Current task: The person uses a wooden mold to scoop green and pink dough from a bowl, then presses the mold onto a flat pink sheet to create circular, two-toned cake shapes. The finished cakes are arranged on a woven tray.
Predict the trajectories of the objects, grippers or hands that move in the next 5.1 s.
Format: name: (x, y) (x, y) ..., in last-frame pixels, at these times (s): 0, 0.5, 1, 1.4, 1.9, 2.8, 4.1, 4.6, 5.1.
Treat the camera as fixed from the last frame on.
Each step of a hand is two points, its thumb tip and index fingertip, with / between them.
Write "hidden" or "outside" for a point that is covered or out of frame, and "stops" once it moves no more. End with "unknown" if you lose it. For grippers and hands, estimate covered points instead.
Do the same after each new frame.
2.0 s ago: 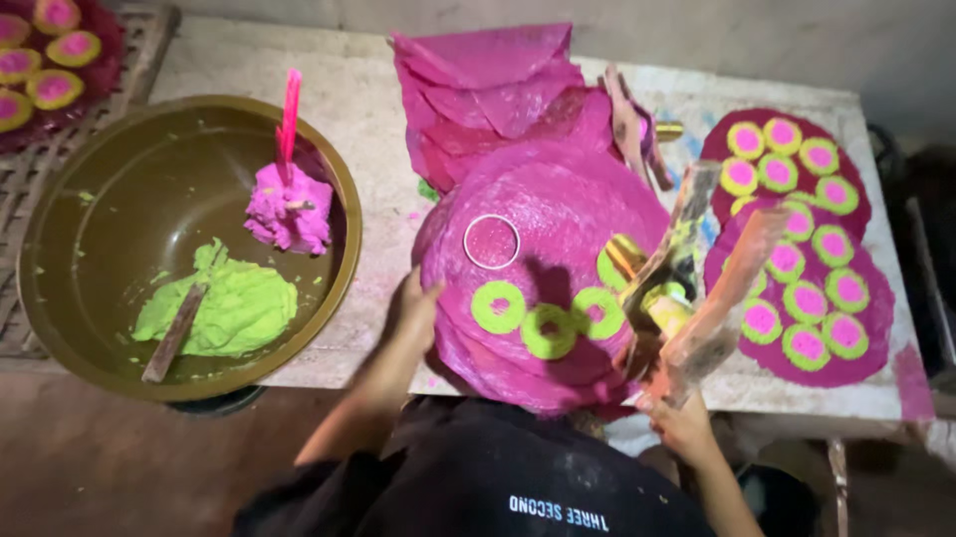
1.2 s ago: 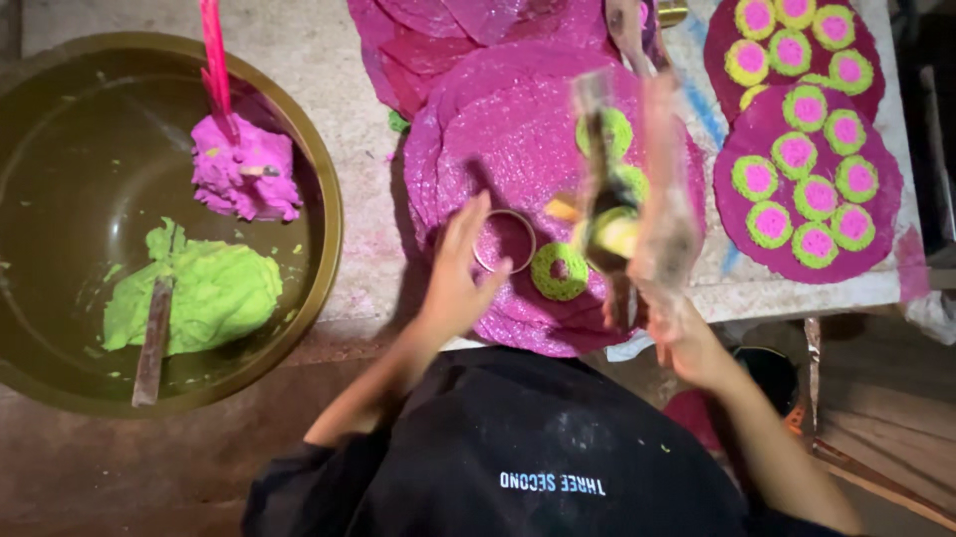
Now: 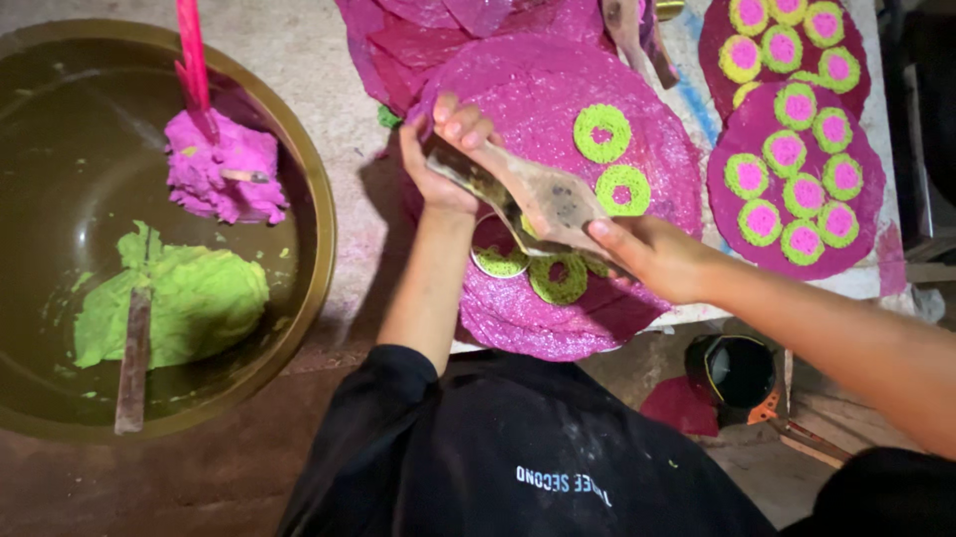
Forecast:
wooden dough press with brass nozzle: (545, 209) (533, 219) (561, 165) (662, 226) (698, 247) (505, 152) (519, 133) (581, 127) (695, 212)
white plastic ring: (500, 246) (500, 246) (500, 246) (510, 244) (495, 175) (488, 182) (488, 182) (491, 177) (499, 182)
left hand: (417, 117)/(438, 125) (407, 126)/(430, 131) (487, 186)/(479, 147) (504, 278)/(501, 199) (492, 208)/(473, 120) (353, 44)/(398, 72) (393, 46)/(457, 53) (467, 175)/(446, 99) (498, 227)/(491, 129)
right hand: (598, 225)/(602, 263) (587, 227)/(584, 276) (617, 213)/(589, 227) (709, 305)/(625, 283) (739, 322)/(656, 278) (557, 160)/(568, 211) (568, 146)/(582, 178) (624, 165)/(595, 190) (721, 272)/(659, 257)

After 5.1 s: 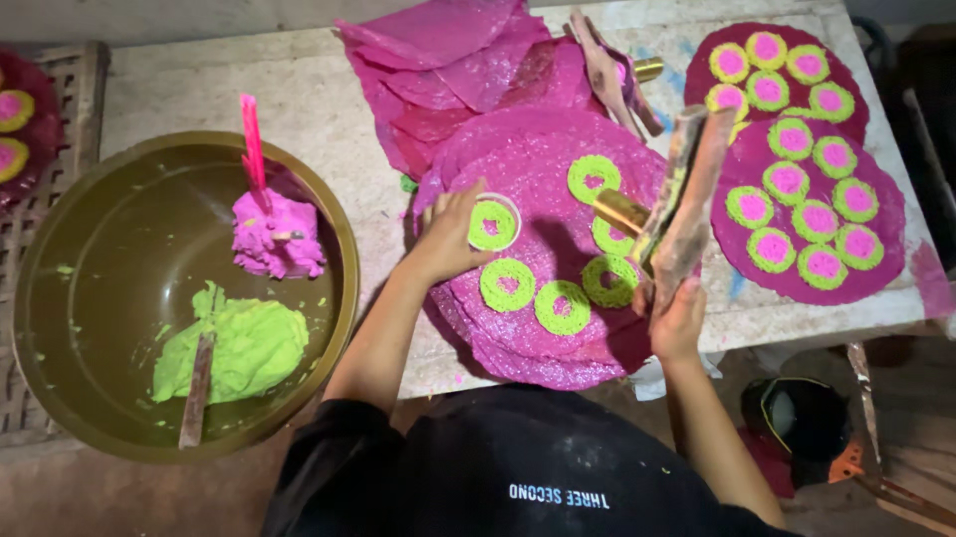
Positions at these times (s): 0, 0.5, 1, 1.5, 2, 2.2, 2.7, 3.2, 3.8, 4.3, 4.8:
wooden dough press with brass nozzle: (672, 231) (705, 284) (678, 261) (488, 313) (339, 354) (312, 353) (311, 340) (313, 333) (287, 508) outside (144, 474)
white plastic ring: (493, 222) (559, 250) (567, 245) stops
left hand: (494, 262)/(480, 177) (574, 280)/(574, 192) (588, 291)/(594, 227) (478, 458)/(497, 450) (280, 534)/(268, 529) (259, 524)/(244, 523) (251, 504)/(222, 507) (243, 499)/(212, 489) (312, 477)/(324, 433) outside (197, 506)/(215, 477)
right hand: (703, 284)/(648, 277) (730, 317)/(669, 352) (699, 332)/(688, 379) (539, 314)/(566, 402) (432, 336)/(428, 427) (410, 346)/(428, 433) (422, 332)/(391, 415) (421, 322)/(379, 408) (334, 504)/(297, 433) outside/(321, 513) (195, 412)/(129, 391)

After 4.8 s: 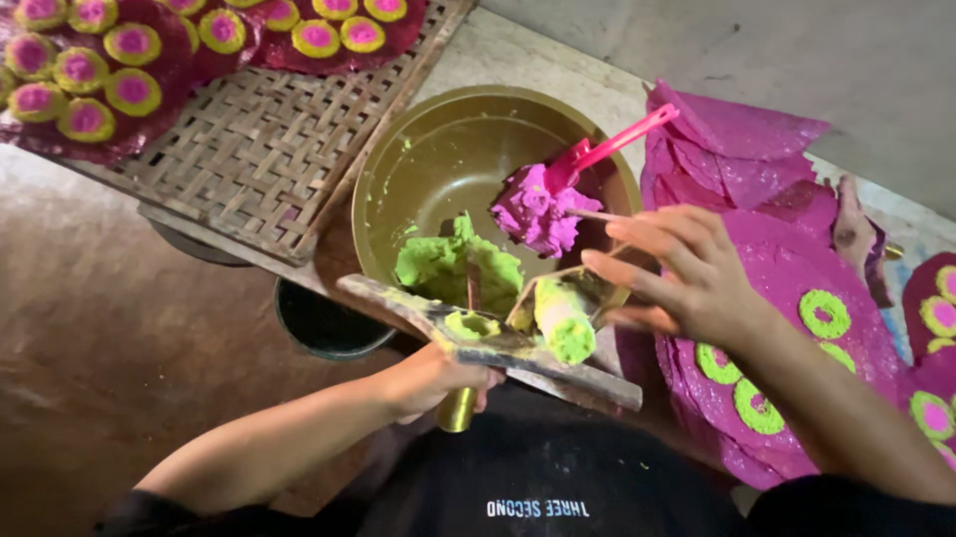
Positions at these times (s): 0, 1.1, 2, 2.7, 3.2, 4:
wooden dough press with brass nozzle: (500, 331) (453, 306) (363, 235) (396, 242) (394, 232) (394, 193)
flat wooden spatula: (474, 280) hidden (491, 263) (558, 265) (533, 268) (510, 294)
left hand: (492, 381)/(505, 365) (448, 357)/(454, 341) (398, 231)/(364, 198) (429, 247)/(392, 176) (423, 257)/(416, 221) (422, 215)/(399, 174)
right hand: (611, 308)/(603, 265) (568, 321)/(506, 333) (510, 272)/(500, 262) (596, 269)/(568, 262) (587, 294)/(552, 265) (523, 309)/(506, 276)

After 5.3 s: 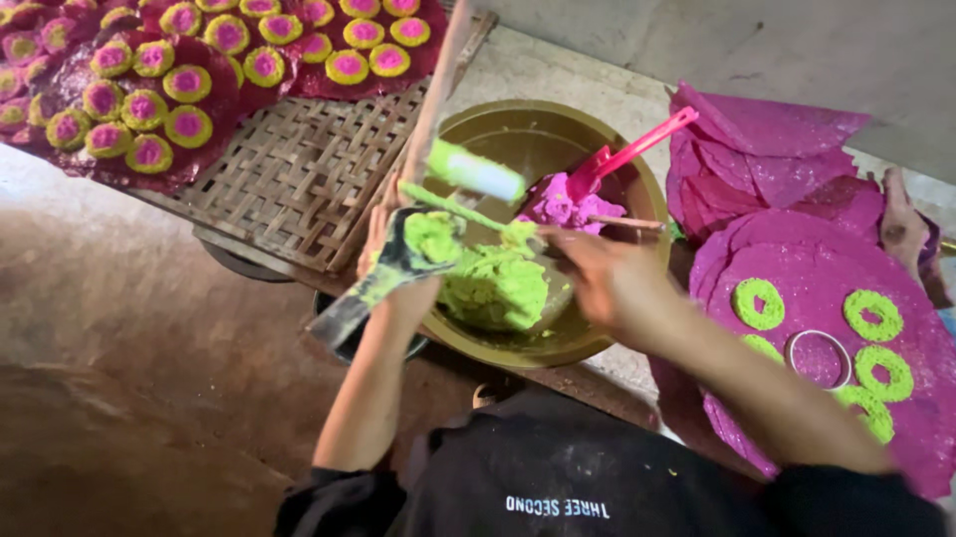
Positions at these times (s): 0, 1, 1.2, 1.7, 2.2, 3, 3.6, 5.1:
wooden dough press with brass nozzle: (421, 224) (432, 164) (706, 314) (892, 464) outside (916, 333) (937, 331) outside
flat wooden spatula: (515, 233) (539, 304) stops
left hand: (436, 224)/(397, 172) (475, 211)/(461, 173) (665, 357)/(683, 331) (863, 496)/(870, 473) outside (815, 227)/(841, 233) (852, 216)/(874, 230) (830, 280)/(814, 218)
right hand: (567, 269)/(542, 228) (571, 273)/(556, 229) (878, 250)/(766, 198) outside outside outside/(940, 428) outside outside

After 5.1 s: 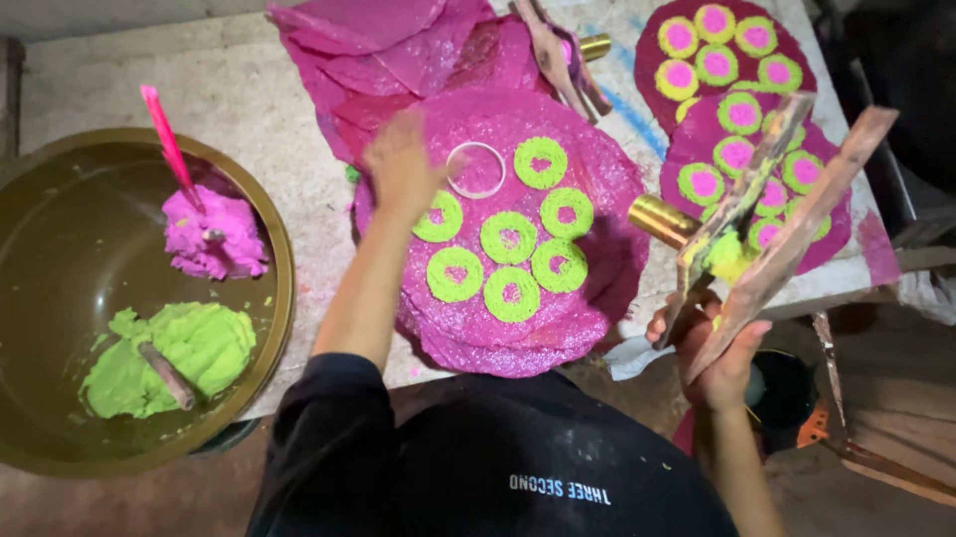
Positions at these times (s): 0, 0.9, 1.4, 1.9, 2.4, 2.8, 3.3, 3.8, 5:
wooden dough press with brass nozzle: (732, 251) (672, 225) (645, 244) (483, 211) (470, 208) (452, 198) (582, 184) (664, 256) (558, 513)
white plastic ring: (475, 170) (475, 170) (459, 241) (450, 240) (450, 240) (450, 240) (457, 227) (444, 258) (466, 284)
left hand: (463, 163)/(412, 110) (451, 283)/(407, 207) (463, 262)/(424, 197) (336, 140)/(374, 152) (358, 152)/(377, 167) (332, 130)/(352, 148) (463, 243)/(456, 176) (440, 296)/(434, 209) (509, 486)/(516, 470)
right hand: (772, 327)/(698, 308) (704, 293)/(628, 267) (690, 302)/(611, 296) (533, 205)/(555, 263) (510, 208)/(539, 243) (484, 205)/(511, 233) (634, 211)/(602, 237) (709, 304)/(638, 295) (641, 523)/(605, 451)

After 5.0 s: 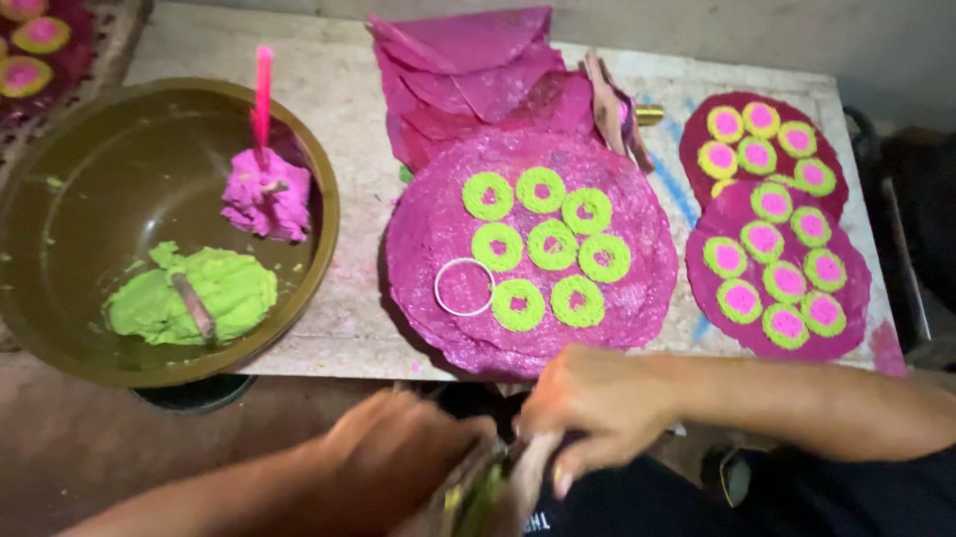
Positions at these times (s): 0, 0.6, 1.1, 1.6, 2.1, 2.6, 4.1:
wooden dough press with brass nozzle: (493, 485) (161, 354) outside outside outside outside outside
flat wooden spatula: (193, 304) (193, 304) (201, 274) (179, 254) (112, 296) outside (49, 248)
left hand: (456, 458)/(466, 446) (111, 421)/(198, 371) outside outside outside (15, 301)/outside outside
right hand: (562, 495)/(549, 436) (298, 251)/(294, 237) (220, 278)/(225, 260) (204, 260)/(202, 255) (140, 305)/(114, 295) (21, 239)/outside (98, 276)/(77, 237)

